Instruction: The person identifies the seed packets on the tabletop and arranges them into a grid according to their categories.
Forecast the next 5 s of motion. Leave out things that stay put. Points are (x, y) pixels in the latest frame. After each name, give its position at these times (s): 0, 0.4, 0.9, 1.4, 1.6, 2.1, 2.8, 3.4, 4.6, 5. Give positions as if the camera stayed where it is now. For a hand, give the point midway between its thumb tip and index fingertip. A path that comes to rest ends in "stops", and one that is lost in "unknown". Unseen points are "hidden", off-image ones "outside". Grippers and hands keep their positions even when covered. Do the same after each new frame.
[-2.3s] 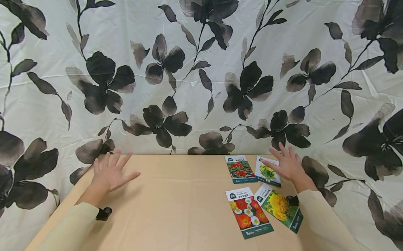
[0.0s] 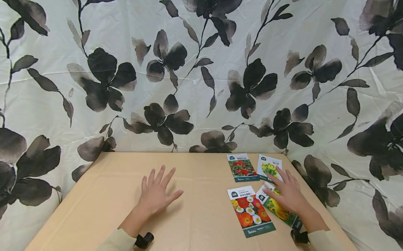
right hand: (266, 184) (271, 186) (275, 191) (275, 197) (274, 199) (272, 202) (269, 202) (269, 202) stops

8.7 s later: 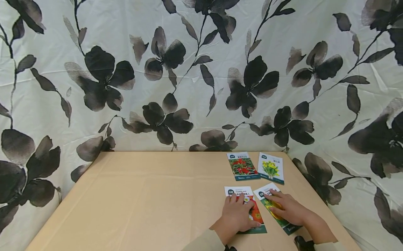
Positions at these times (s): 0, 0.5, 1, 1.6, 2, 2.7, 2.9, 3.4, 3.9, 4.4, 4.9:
red and white poppy seed packet: (244, 210) (242, 210) (239, 210) (235, 210) (232, 210) (227, 211) (226, 211) (221, 211) (216, 212) (214, 211) (213, 211)
left hand: (259, 217) (257, 217) (253, 218) (249, 219) (246, 220) (241, 221) (239, 222) (233, 222) (229, 221) stops

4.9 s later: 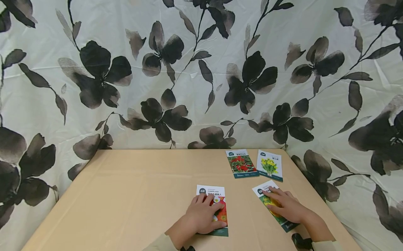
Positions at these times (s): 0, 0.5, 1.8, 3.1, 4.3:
red and white poppy seed packet: (211, 209) (209, 209) (199, 208) (189, 207) (181, 208)
left hand: (225, 218) (224, 218) (212, 217) (201, 214) (193, 214)

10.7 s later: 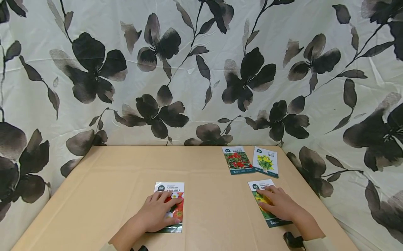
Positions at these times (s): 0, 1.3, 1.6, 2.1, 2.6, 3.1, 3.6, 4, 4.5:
yellow marigold seed packet: (269, 202) (267, 203) (266, 204) (263, 203) (262, 204) (258, 204) stops
right hand: (257, 199) (254, 199) (253, 199) (251, 199) (248, 199) (244, 199) stops

